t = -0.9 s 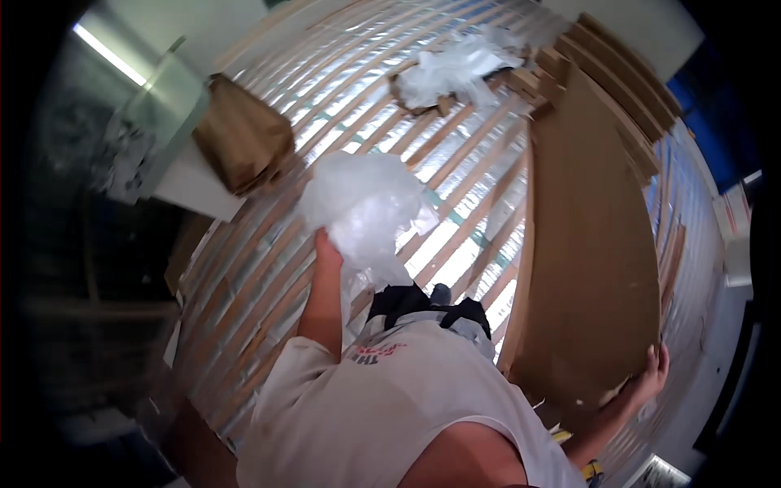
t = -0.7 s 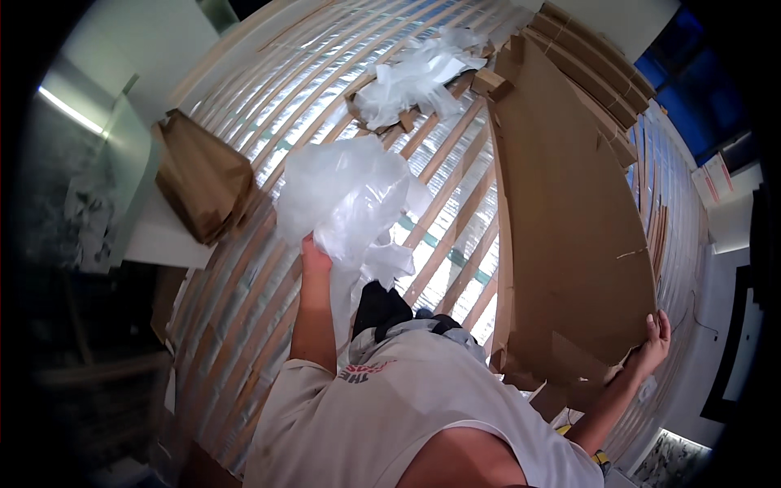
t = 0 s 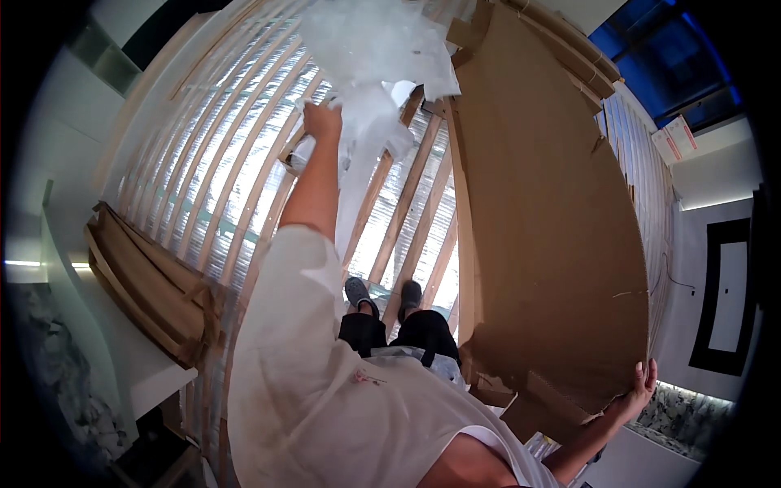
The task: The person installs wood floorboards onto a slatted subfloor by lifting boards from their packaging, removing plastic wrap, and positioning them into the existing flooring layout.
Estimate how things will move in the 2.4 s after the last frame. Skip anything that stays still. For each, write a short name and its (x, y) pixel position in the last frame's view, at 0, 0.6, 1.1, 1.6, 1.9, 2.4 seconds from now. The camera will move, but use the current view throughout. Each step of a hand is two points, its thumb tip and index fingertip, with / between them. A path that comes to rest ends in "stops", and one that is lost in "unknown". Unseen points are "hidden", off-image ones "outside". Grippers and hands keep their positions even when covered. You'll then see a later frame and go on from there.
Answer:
long opened cardboard floorboard box: (547, 220) (550, 146) (524, 91) (354, 83) (219, 173) (127, 257)
left hand: (339, 111)/(316, 109) (520, 247)/(507, 248) (488, 216)/(484, 217) (320, 188)/(321, 192) (215, 266)/(216, 268) (139, 318)/(144, 322)
right hand: (642, 362)/(652, 356) (674, 260)/(680, 255) (677, 192)/(680, 179) (533, 60)/(534, 51) (338, 110)/(344, 95) (176, 205)/(178, 194)

